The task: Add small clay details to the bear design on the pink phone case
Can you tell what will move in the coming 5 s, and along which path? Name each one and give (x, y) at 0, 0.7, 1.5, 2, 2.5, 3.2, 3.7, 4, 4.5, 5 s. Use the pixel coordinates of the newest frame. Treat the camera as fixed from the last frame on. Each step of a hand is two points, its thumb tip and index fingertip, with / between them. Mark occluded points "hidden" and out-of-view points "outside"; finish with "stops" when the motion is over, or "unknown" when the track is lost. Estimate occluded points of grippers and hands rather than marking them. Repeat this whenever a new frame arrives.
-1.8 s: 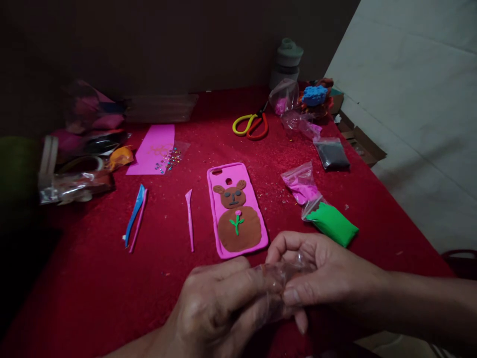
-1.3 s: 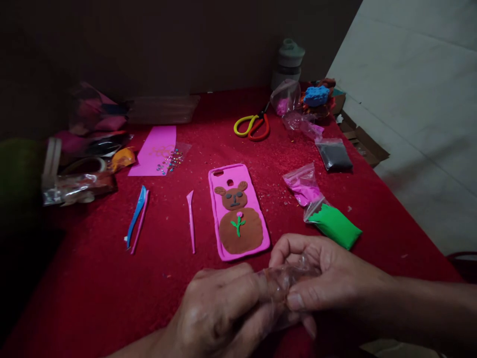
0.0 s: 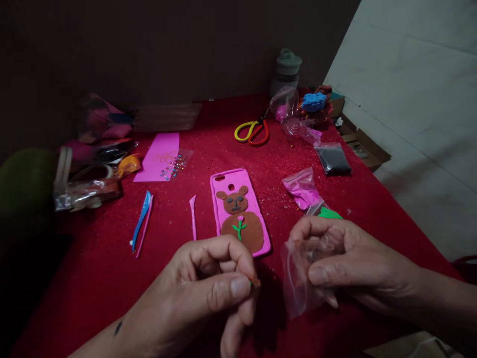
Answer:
clear plastic bag of brown clay: (309, 271) (295, 239) (287, 236) stops
small brown clay ball: (256, 282) hidden hidden (284, 233) hidden hidden (289, 235) hidden hidden hidden
left hand: (251, 279)/(252, 290) (279, 310)/(259, 305) (258, 285)/(283, 277) outside/(301, 350) (294, 337)/(288, 333) (273, 283)/(257, 300) (277, 286)/(258, 303) (278, 290)/(258, 305) (274, 290)/(255, 306) (277, 284)/(259, 303)
right hand: (304, 276)/(290, 249) (303, 227)/(292, 222) (294, 279)/(278, 277) (275, 224)/(266, 234) (279, 236)/(274, 236) (284, 239)/(279, 228) (289, 236)/(287, 232) (285, 229)/(286, 229) (283, 234)/(280, 228) (286, 236)/(282, 230)

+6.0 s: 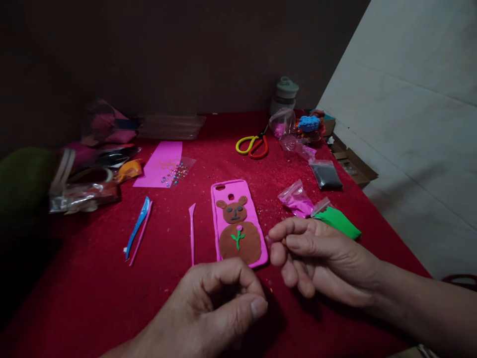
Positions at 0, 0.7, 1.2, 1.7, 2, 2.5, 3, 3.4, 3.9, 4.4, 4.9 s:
right hand: (284, 243)/(275, 235) (284, 238)/(282, 238) (287, 234)/(284, 239) (282, 240)/(278, 237) (290, 227)/(285, 246) (284, 245)/(276, 247) (289, 252)/(284, 244) (288, 253)/(278, 243) (288, 250)/(283, 243) (287, 249)/(282, 244) (283, 249)/(277, 244)

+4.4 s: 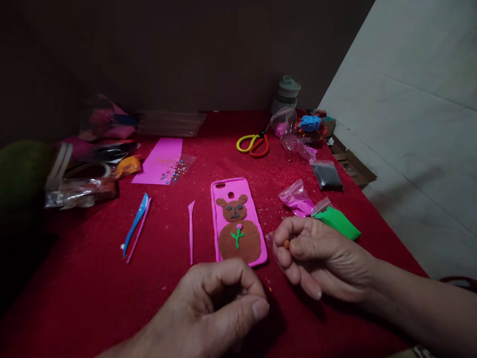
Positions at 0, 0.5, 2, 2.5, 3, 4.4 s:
small brown clay ball: (287, 244) (284, 244) (282, 244) (279, 254) hidden hidden
left hand: (281, 298)/(258, 318) (279, 298)/(258, 319) (275, 301)/(257, 325) (257, 287)/(262, 291) (269, 298)/(278, 291) (234, 243)/(238, 241)
right hand: (288, 247)/(283, 243) (284, 248)/(278, 243) (280, 249)/(277, 243) (276, 258)/(274, 255) (275, 299)/(274, 294) (281, 244)/(269, 249)

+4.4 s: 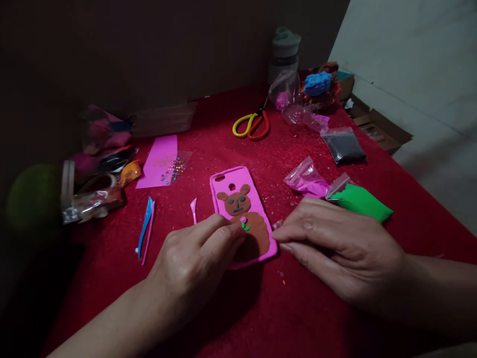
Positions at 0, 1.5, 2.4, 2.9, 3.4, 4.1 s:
pink sculpting tool with angled blade: (195, 214) (195, 214) (192, 214) (168, 222) hidden hidden
left hand: (237, 239)/(242, 236) (215, 253)/(232, 243) (192, 234)/(191, 226) (172, 238)/(174, 217) unknown
right hand: (287, 239)/(273, 246) (274, 239)/(265, 246) (267, 242)/(255, 240) (279, 241)/(262, 244) (276, 235)/(259, 237) (282, 236)/(262, 243)

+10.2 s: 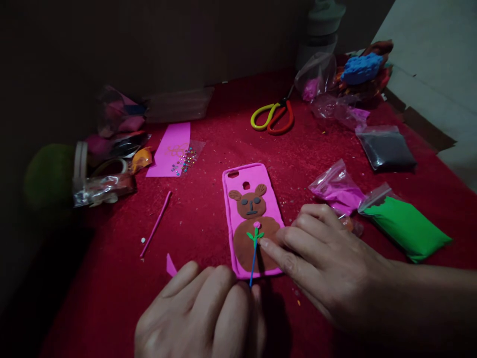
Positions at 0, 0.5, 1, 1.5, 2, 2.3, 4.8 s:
pink sculpting tool with angled blade: (171, 266) (167, 268) (164, 269) (168, 268) (167, 265) (169, 266) (175, 233)
blue sculpting knife: (253, 268) (251, 273) (247, 275) (251, 272) (249, 272) (250, 271) (262, 341)
left hand: (239, 280)/(240, 313) (250, 294)/(234, 324) (245, 293)/(226, 327) (245, 292)/(231, 326) (240, 282)/(230, 323) (235, 280)/(229, 324) (191, 217)/(201, 240)
right hand: (282, 261)/(263, 249) (286, 263)/(265, 251) (287, 262)/(266, 251) (284, 264)/(260, 251) (284, 260)/(263, 246) (284, 262)/(262, 248) (293, 296)/(296, 303)

